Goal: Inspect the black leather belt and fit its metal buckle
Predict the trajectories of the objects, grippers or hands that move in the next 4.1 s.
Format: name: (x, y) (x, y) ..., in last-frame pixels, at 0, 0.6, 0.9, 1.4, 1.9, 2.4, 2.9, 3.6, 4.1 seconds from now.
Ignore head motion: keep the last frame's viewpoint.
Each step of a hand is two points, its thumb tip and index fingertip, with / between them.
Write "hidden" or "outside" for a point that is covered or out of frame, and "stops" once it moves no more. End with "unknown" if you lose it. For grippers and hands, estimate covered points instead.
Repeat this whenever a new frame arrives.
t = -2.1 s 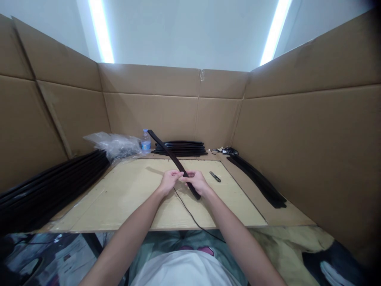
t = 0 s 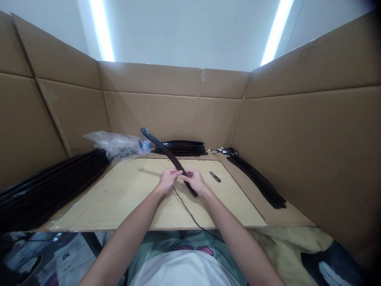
thin black cord: (189, 211) (188, 211) (189, 212) (190, 211) (190, 211) (189, 211) (190, 211) (190, 212) (201, 212)
left hand: (182, 172)/(179, 176) (183, 172)/(180, 177) (183, 171)/(181, 176) (181, 169)/(177, 174) (182, 171)/(178, 175) (180, 170)/(176, 173) (183, 172)/(179, 175) (184, 174)/(181, 177) (185, 172)/(183, 168)
right hand: (180, 177)/(182, 173) (185, 169)/(186, 175) (186, 168)/(185, 177) (185, 168)/(186, 174) (181, 178)/(183, 174) (183, 172)/(184, 170) (181, 178)/(181, 171) (185, 169)/(184, 176) (186, 168)/(186, 174)

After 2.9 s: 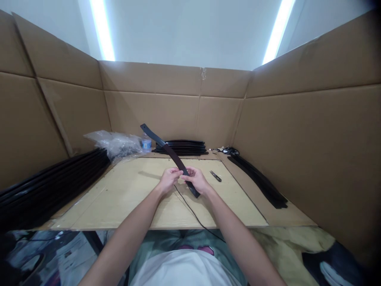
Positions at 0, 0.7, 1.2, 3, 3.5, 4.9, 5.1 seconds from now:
black strap with cord-wrapped middle: (176, 159) (177, 161) (177, 158) (168, 181) (162, 179) (176, 190) (177, 189)
plain black curved strap: hidden hidden hidden (251, 174) (222, 189) (206, 190) (208, 188)
thin black cord: (191, 211) (191, 211) (202, 212) (191, 218) (186, 217) (196, 207) (196, 205)
left hand: (184, 171)/(180, 174) (185, 173)/(182, 177) (185, 171)/(183, 168) (171, 196)/(168, 193) (166, 193)/(164, 189) (181, 205)/(178, 206) (182, 204)/(179, 205)
right hand: (182, 177)/(182, 171) (186, 169)/(185, 175) (186, 168)/(187, 173) (257, 174)/(259, 179) (229, 200)/(225, 204) (217, 207)/(217, 193) (217, 205)/(216, 191)

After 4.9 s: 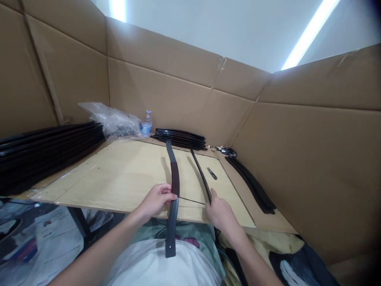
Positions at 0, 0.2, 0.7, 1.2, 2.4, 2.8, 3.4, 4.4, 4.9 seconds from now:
small black thread snips: (212, 173) (212, 173) (212, 173) (211, 171) hidden hidden (181, 205) (183, 206) (189, 209)
right hand: (211, 204)/(213, 190) (212, 201)/(212, 188) (209, 201)/(213, 191) (214, 174)/(212, 174) unknown

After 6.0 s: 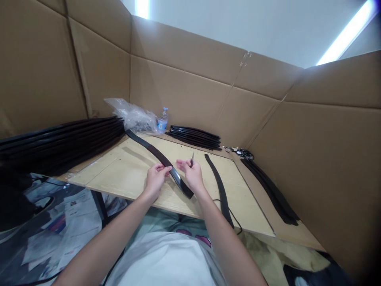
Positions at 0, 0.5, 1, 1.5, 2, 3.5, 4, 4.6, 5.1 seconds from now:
black strap with cord-wrapped middle: (162, 158) (150, 148) (152, 149) (166, 159) (171, 161) (165, 181) stops
small black thread snips: (192, 161) (180, 186) (189, 173) (192, 164) (194, 161) (191, 172) (191, 191) stops
left hand: (172, 166)/(168, 168) (159, 153)/(155, 154) (161, 155)/(157, 157) (174, 166)/(171, 167) (181, 172)/(179, 170) (180, 191)/(180, 184) (180, 195)/(181, 188) stops
right hand: (182, 162)/(188, 166) (176, 192)/(180, 187) (185, 180)/(187, 176) (178, 167)/(189, 171) (178, 167)/(192, 168) (183, 179)/(190, 179) (193, 192)/(191, 190) (191, 197)/(188, 191) (192, 197)/(189, 191)

